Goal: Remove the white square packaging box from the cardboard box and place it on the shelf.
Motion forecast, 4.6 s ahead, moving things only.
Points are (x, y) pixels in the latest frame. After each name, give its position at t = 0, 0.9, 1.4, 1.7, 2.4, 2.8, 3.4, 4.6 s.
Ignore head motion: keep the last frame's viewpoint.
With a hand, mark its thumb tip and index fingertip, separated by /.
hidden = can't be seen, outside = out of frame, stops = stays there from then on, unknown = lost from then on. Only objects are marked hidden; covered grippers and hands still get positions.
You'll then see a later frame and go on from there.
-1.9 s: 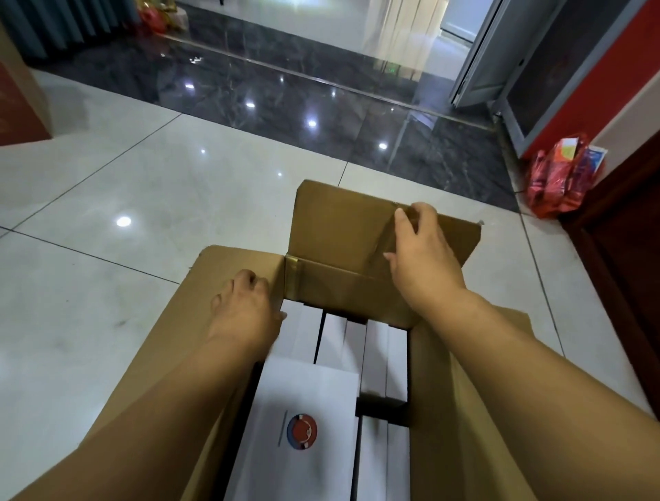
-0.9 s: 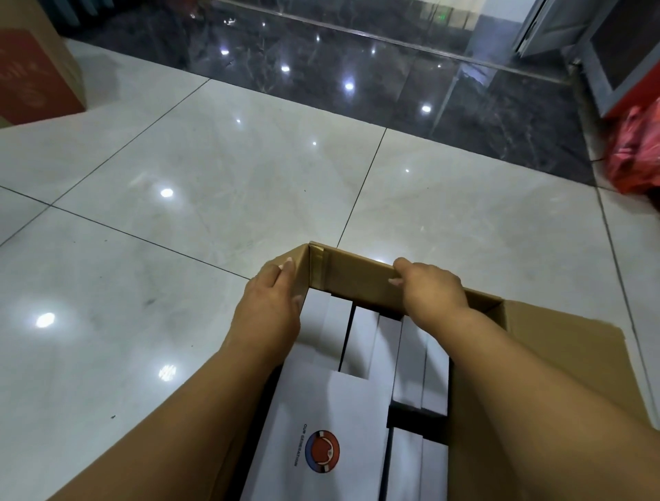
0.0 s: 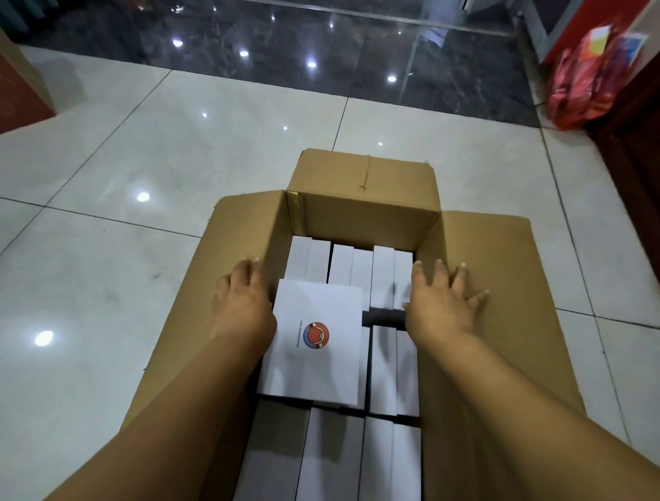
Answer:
large brown cardboard box: (345, 346) (343, 362) (344, 368) stops
white square box with round logo: (313, 341) (313, 341) (318, 339) (327, 341) (333, 339) (337, 339) (314, 362) outside
left hand: (264, 296)/(253, 254) (249, 337)/(247, 291) (286, 362)/(276, 322) (302, 372)/(271, 337) (312, 364)/(293, 353) (298, 354)/(291, 336) (250, 380)/(245, 357) outside
right hand: (413, 303)/(420, 257) (427, 328)/(436, 279) (321, 364)/(360, 315) (343, 372)/(376, 339) (363, 349)/(370, 358) (374, 356)/(373, 363) (362, 399)/(358, 400) unknown

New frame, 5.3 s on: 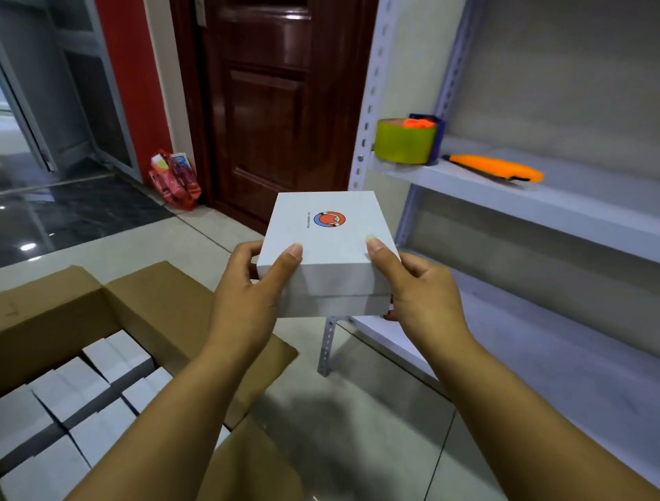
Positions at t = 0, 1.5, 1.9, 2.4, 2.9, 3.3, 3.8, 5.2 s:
white square box with round logo: (329, 248) outside outside outside outside outside outside hidden
left hand: (297, 245)/(288, 240) outside outside outside outside outside outside (363, 285)/(365, 288)

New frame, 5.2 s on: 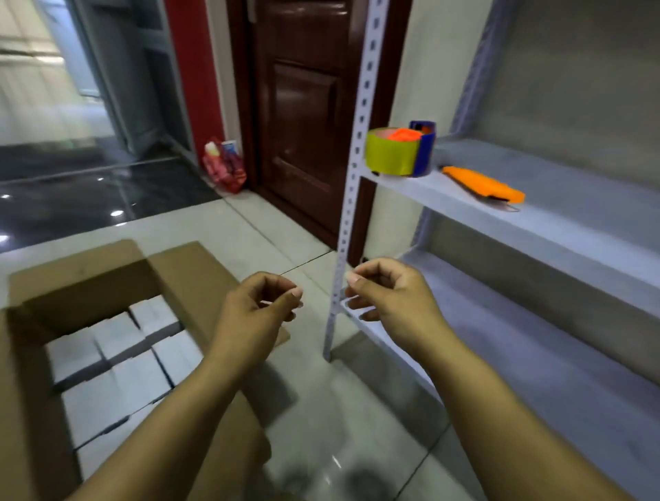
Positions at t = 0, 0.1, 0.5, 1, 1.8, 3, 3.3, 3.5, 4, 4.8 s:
large brown cardboard box: (124, 372) (124, 372) (124, 372) (103, 382) (120, 399) (183, 447) stops
white square box with round logo: hidden hidden (204, 400) (204, 400) (204, 400) (204, 400) (204, 400) (204, 400) (284, 476) (281, 474)
left hand: (292, 290)/(293, 292) (250, 308)/(251, 311) (161, 389)/(158, 385) (171, 421)/(174, 421) (185, 440)/(186, 435) outside (163, 480)/(155, 463) (127, 480)/(113, 457) (129, 480)/(116, 464) (135, 477)/(122, 466)
right hand: (342, 278)/(344, 284) (299, 292)/(300, 298) (203, 364)/(209, 356) (191, 408)/(206, 376) (207, 427)/(228, 408) (278, 475)/(276, 458) (230, 475)/(228, 451) (237, 475)/(241, 443) (248, 484)/(251, 436) (244, 493)/(248, 439)

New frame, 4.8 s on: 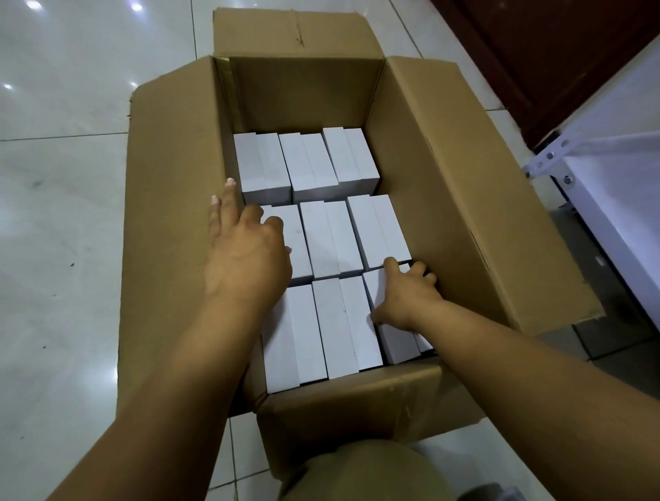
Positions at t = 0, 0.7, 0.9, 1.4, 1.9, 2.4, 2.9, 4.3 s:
white square box with round logo: (398, 316) (439, 279) (451, 228) (509, 116) outside hidden hidden hidden
left hand: (283, 239)/(270, 222) (359, 252)/(347, 243) (382, 226)/(359, 224) (437, 164)/(420, 150) outside/(630, 34) unknown
right hand: (373, 314)/(387, 266) (417, 257)/(456, 183) (441, 230)/(517, 158) (494, 174)/(579, 156) outside unknown

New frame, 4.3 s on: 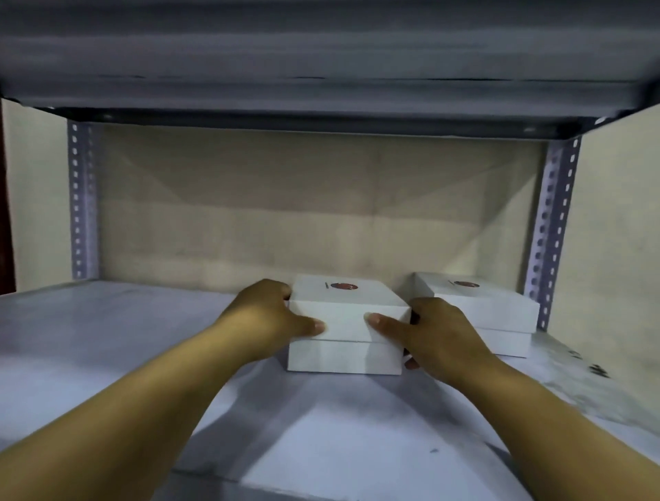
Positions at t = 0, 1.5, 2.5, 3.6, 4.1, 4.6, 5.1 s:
white square box with round logo: (346, 321) (382, 306) (383, 305) (393, 301) (393, 301) hidden hidden
left hand: (327, 322)/(315, 310) (333, 317)/(341, 270) (334, 307)/(341, 263) (168, 364)/(164, 376) outside unknown
right hand: (368, 313)/(395, 334) (432, 327)/(431, 275) (427, 311)/(431, 275) (267, 336)/(288, 359) outside unknown

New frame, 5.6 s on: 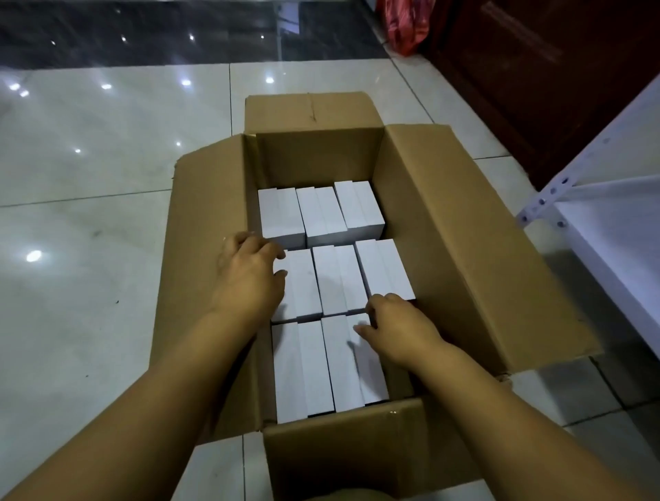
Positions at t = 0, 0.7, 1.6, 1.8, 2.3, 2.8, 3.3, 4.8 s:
white square box with round logo: (354, 359) (358, 364) (361, 349) (378, 338) (423, 266) (472, 263) outside hidden
left hand: (277, 271)/(275, 256) (275, 272)/(278, 261) (283, 277)/(276, 276) (307, 285)/(297, 276) (374, 283)/(356, 315) (414, 261)/(403, 247) (621, 210)/(598, 169) unknown
right hand: (353, 321)/(364, 309) (333, 351)/(357, 310) (348, 325)/(370, 281) (369, 308)/(391, 257) (435, 273)/(508, 241) (471, 293)/(536, 269) outside unknown

